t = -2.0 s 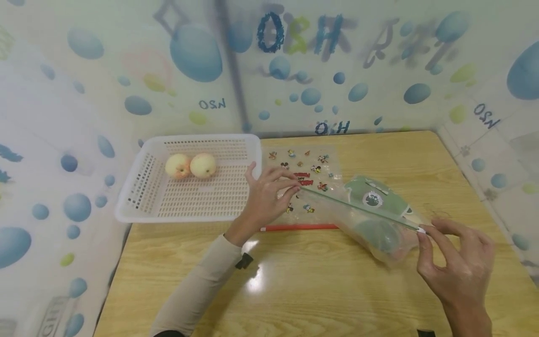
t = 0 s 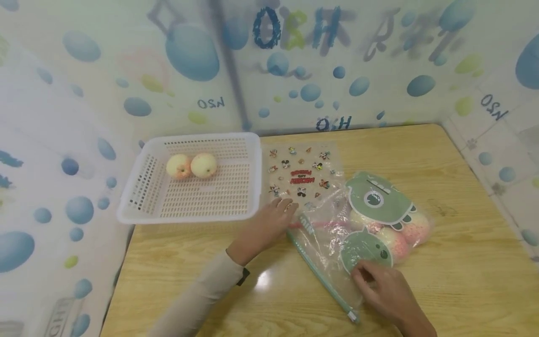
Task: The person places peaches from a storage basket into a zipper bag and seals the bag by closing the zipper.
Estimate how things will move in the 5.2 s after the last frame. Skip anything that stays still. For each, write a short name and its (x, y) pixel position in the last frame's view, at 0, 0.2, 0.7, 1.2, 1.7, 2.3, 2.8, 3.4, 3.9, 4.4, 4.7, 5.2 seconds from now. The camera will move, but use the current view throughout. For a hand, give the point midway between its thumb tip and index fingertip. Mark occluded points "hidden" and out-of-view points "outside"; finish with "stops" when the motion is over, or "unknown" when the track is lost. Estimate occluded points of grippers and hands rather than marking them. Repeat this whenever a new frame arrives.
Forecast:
green dinosaur zipper bag filled with peaches: (366, 239) (368, 239) (368, 240) (378, 227) (393, 206) (403, 186) (400, 178) stops
Mickey Mouse bag with red zipper: (302, 183) (302, 183) (302, 183) (302, 183) (302, 183) (302, 183) (302, 183) (304, 185) (307, 182) (308, 178) (311, 185) (313, 187)
left hand: (288, 217) (280, 218) (281, 218) (279, 218) (280, 219) (278, 221) (279, 224) (288, 212) (285, 208) (285, 206) (289, 204) (273, 194)
right hand: (349, 273) (346, 253) (344, 238) (360, 225) (378, 213) (388, 194) (382, 186) (325, 226) (343, 207) (350, 203) (341, 202) (354, 202)

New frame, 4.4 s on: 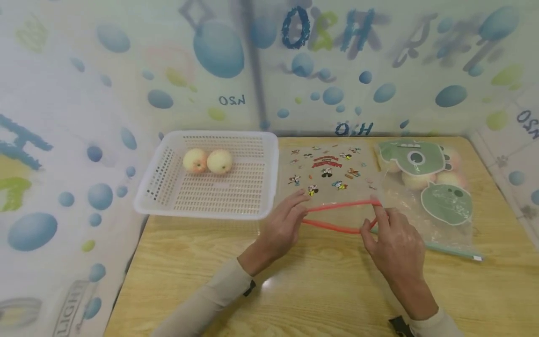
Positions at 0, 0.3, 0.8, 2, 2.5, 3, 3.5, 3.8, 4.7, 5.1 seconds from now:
Mickey Mouse bag with red zipper: (328, 184) (331, 191) (332, 193) (329, 191) (328, 187) (327, 178) stops
yellow-pink peach: (220, 162) (220, 162) (220, 162) (222, 167) (221, 168) (225, 179) (237, 182) (252, 187) (320, 229) (325, 225)
left hand: (303, 211) (307, 209) (290, 197) (217, 166) (217, 169) (224, 178) (236, 185) (248, 190) (313, 231) (320, 228)
right hand: (370, 213) (361, 211) (374, 213) (366, 214) (364, 211) (357, 202) (355, 198) (355, 197) (352, 203) (350, 209)

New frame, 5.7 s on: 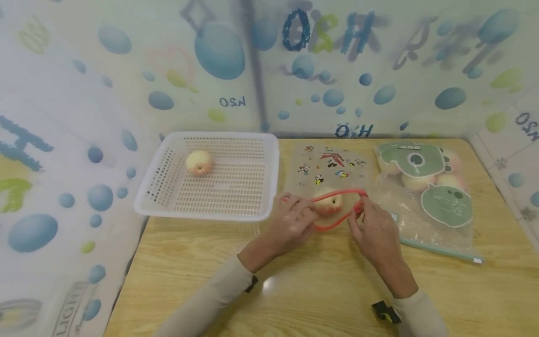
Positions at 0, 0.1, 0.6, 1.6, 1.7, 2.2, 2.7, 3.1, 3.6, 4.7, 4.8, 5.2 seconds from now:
yellow-pink peach: (328, 203) (323, 215) stops
yellow-pink peach: (199, 164) (199, 164) (199, 164) (198, 161) (198, 161) (202, 165) (205, 170) (206, 174) (211, 178) (214, 174) stops
left hand: (309, 217) (301, 213) (245, 183) (211, 169) (210, 169) (209, 170) (207, 171) (203, 175) (209, 176) stops

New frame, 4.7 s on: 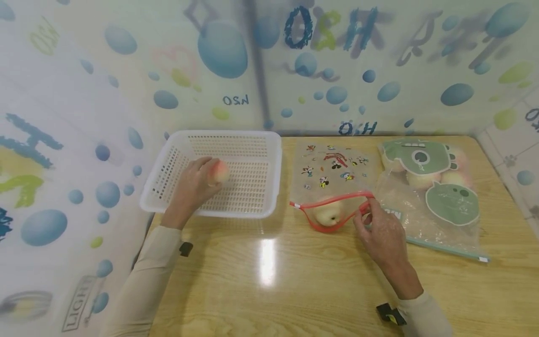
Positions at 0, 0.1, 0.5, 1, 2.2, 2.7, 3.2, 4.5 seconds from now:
yellow-pink peach: (217, 171) (217, 171) (217, 171) (221, 168) (239, 173) (259, 182) (273, 189) (324, 235)
left hand: (215, 172) (214, 173) (213, 173) (219, 170) (235, 177) (255, 186) (270, 193) (319, 239)

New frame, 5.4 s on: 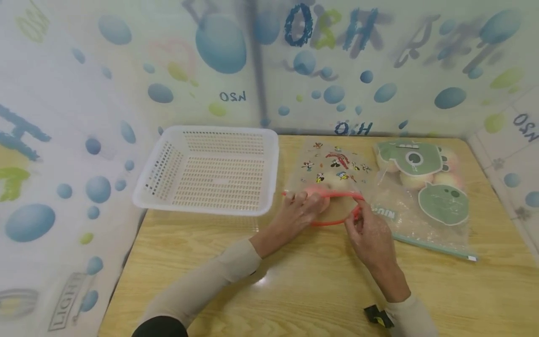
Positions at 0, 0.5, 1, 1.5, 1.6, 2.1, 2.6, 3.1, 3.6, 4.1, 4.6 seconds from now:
Mickey Mouse bag with red zipper: (332, 178) (332, 178) (331, 178) (332, 179) (332, 179) (333, 180) (340, 181) (344, 185) (349, 189) stops
yellow-pink peach: (316, 198) (312, 194) (309, 189) (309, 189) (310, 189) (308, 187) (312, 177) (314, 181) (316, 183) stops
right hand: (348, 210) (350, 210) (350, 208) (351, 209) (351, 209) (359, 215) (395, 202) (416, 195) (396, 201) (305, 209) (309, 210)

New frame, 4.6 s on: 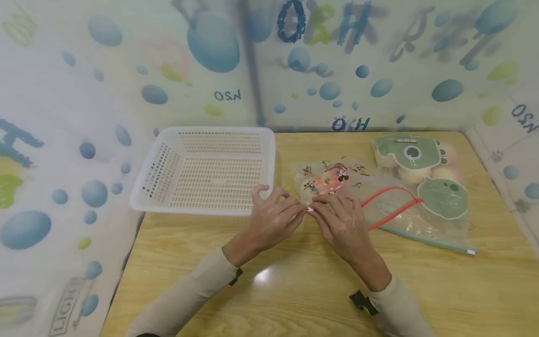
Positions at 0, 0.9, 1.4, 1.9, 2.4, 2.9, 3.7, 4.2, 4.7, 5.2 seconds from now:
Mickey Mouse bag with red zipper: (347, 188) (345, 188) (343, 189) (343, 189) (341, 187) (339, 187) (337, 186) stops
left hand: (299, 209) (293, 210) (289, 209) (286, 208) (283, 208) (279, 208) (275, 207) (273, 205) stops
right hand: (305, 208) (309, 208) (315, 207) (323, 206) (326, 207) (333, 207) (344, 206) (350, 206) (358, 207) (367, 209)

